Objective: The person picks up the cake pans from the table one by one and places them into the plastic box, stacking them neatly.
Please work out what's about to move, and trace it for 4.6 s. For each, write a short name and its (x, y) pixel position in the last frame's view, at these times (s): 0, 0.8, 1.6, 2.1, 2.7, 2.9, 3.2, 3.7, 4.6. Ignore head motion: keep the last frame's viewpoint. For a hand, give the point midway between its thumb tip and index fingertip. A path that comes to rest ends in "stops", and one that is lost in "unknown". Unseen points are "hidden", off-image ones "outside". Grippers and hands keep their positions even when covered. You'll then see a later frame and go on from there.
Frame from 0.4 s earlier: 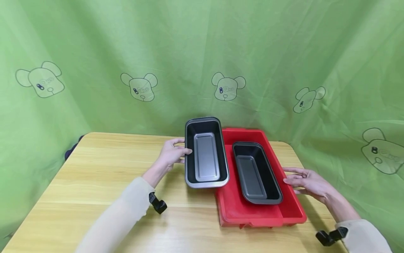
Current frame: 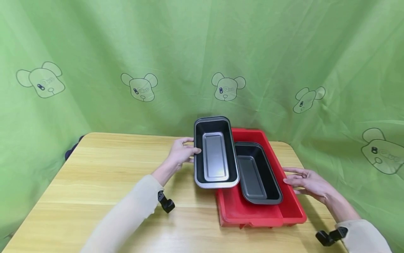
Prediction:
dark metal loaf cake pan: (215, 153) (231, 154) (246, 158) (252, 162) (255, 165) (257, 167) (259, 170) stops
left hand: (209, 145) (224, 147) (238, 149) (243, 152) (247, 155) (248, 157) (252, 158) (252, 160) (245, 157)

